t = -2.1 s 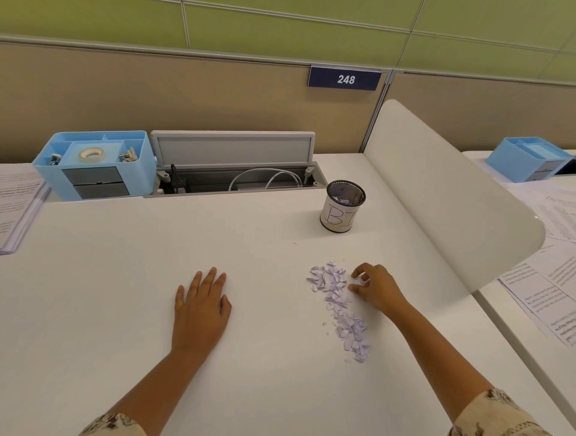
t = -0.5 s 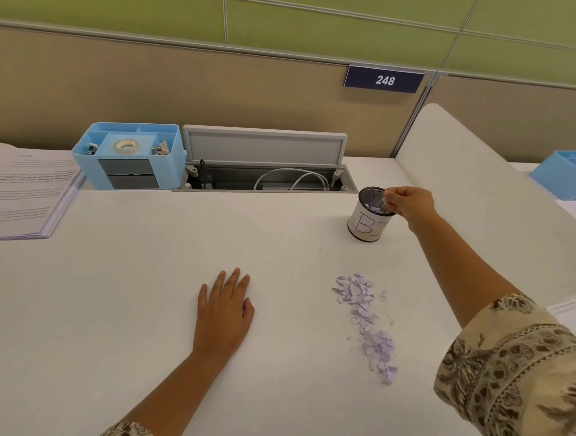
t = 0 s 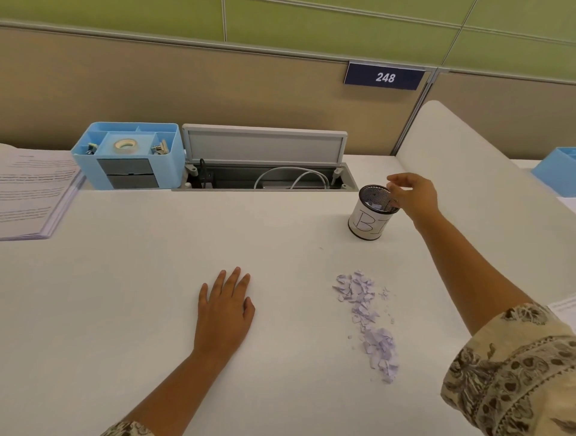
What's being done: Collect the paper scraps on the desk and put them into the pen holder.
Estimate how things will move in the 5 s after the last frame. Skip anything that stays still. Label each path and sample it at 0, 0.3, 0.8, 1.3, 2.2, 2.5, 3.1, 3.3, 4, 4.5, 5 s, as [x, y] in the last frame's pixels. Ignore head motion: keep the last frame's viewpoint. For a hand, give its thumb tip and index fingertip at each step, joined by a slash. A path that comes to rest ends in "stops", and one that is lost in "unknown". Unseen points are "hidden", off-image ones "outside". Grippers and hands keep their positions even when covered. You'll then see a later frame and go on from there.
pinch of paper scraps: hidden hidden hidden hidden hidden hidden hidden hidden [396, 321] [401, 318] [406, 291]
right hand: [388, 183]/[388, 178] [385, 258]/[394, 239] [390, 314]/[403, 281] [371, 281]/[368, 263] [380, 358]/[386, 314] [396, 359]/[381, 339] [390, 309]/[380, 290] [389, 314]/[378, 300] [402, 330]/[389, 318] [399, 318]/[388, 315] [399, 284]/[392, 278]

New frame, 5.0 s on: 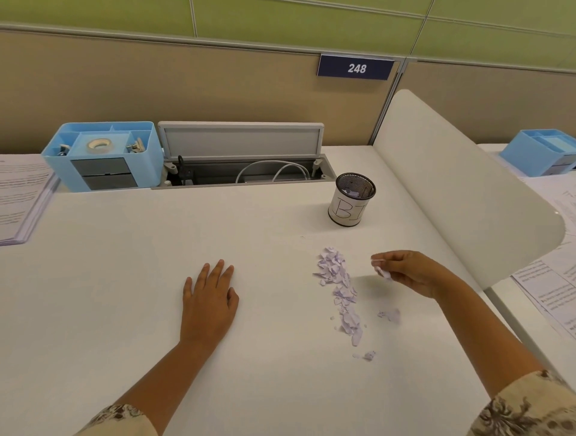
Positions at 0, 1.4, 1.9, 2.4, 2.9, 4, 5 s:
pile of paper scraps: [341, 292] [341, 292] [341, 292] [345, 300] [346, 308] stops
pinch of paper scraps: hidden hidden hidden hidden [336, 285] [358, 180] hidden
right hand: [376, 265]/[370, 260] [355, 238]/[343, 226] [310, 247]/[319, 232] [327, 277]/[319, 263] [334, 278]/[328, 277] [352, 172]/[354, 168] [364, 292]/[359, 277]

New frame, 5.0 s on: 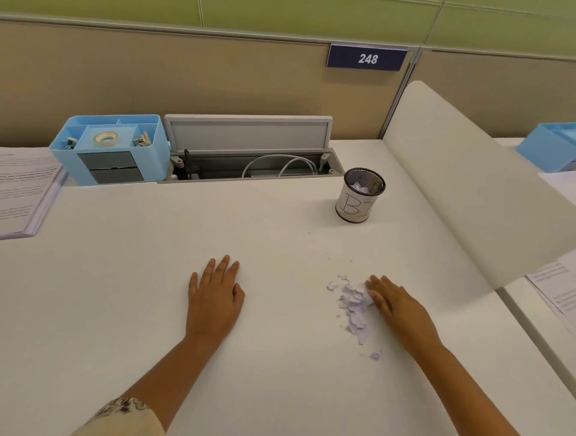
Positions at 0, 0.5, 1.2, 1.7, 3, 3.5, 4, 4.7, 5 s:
pile of paper scraps: [356, 305] [362, 308] [360, 295] [360, 295] [361, 292] [358, 292] [360, 293] [358, 294] [353, 294]
pinch of paper scraps: hidden hidden hidden hidden hidden hidden hidden [380, 310] [385, 269]
right hand: [372, 291]/[367, 275] [368, 345]/[410, 303] [412, 280]/[415, 265] [360, 359]/[401, 328] [400, 296]/[393, 280] [399, 333]/[384, 304] [368, 323]/[357, 302] [382, 312]/[373, 302] [386, 270]/[384, 262]

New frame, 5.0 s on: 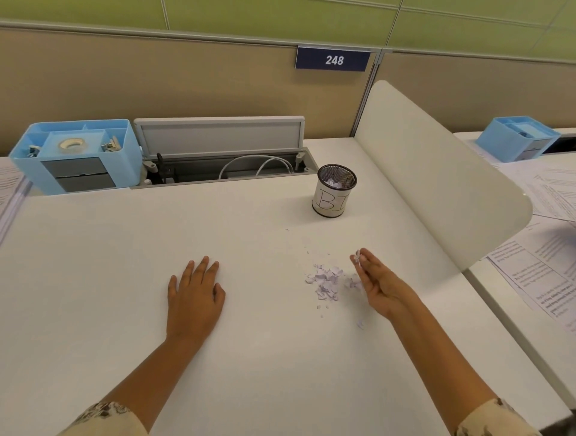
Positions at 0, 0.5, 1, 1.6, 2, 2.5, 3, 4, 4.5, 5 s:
pinch of paper scraps: [359, 259] [350, 172] [331, 180] hidden hidden hidden hidden hidden hidden hidden
pinch of paper scraps: hidden hidden hidden hidden hidden hidden hidden [363, 284] [356, 232] [338, 172]
right hand: [361, 260]/[358, 252] [349, 166]/[348, 160] [333, 162]/[327, 159] [319, 247]/[296, 237] [360, 278]/[342, 272] [361, 313]/[375, 271] [344, 277]/[346, 254] [372, 285]/[357, 278] [354, 233]/[349, 223] [341, 171]/[334, 162]

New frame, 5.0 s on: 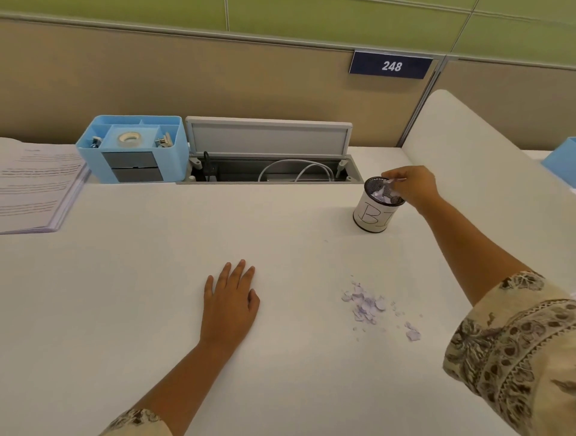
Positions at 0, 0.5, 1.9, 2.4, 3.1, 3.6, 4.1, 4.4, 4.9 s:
pile of paper scraps: [365, 306] [365, 306] [361, 301] [364, 313] [381, 323] stops
pinch of paper scraps: hidden hidden hidden [362, 307] [371, 281] [393, 184] [385, 191] hidden hidden
right hand: [391, 185]/[384, 175] [406, 229]/[391, 214] [354, 308]/[356, 274] [367, 322]/[351, 302] [373, 282]/[370, 277] [392, 180]/[388, 176] [405, 184]/[386, 180] [350, 221]/[333, 218] [326, 268]/[345, 243]

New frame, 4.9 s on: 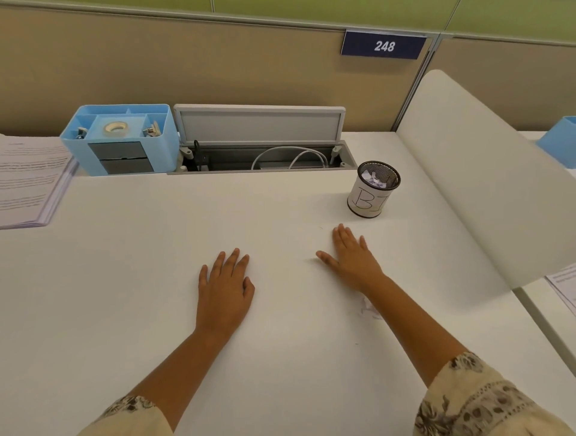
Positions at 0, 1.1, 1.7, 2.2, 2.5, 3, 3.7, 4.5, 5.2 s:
pile of paper scraps: [369, 307] [365, 288] [359, 285] [359, 285] [357, 290] [351, 282] [351, 287] stops
pinch of paper scraps: hidden hidden hidden hidden hidden [350, 289] [367, 285] [385, 165] [376, 179]
right hand: [321, 254]/[339, 229] [348, 287]/[383, 257] [403, 231]/[385, 231] [411, 250]/[378, 248] [364, 303]/[357, 282] [349, 303]/[342, 302] [364, 287]/[373, 284] [382, 163]/[391, 161] [428, 190]/[416, 172]

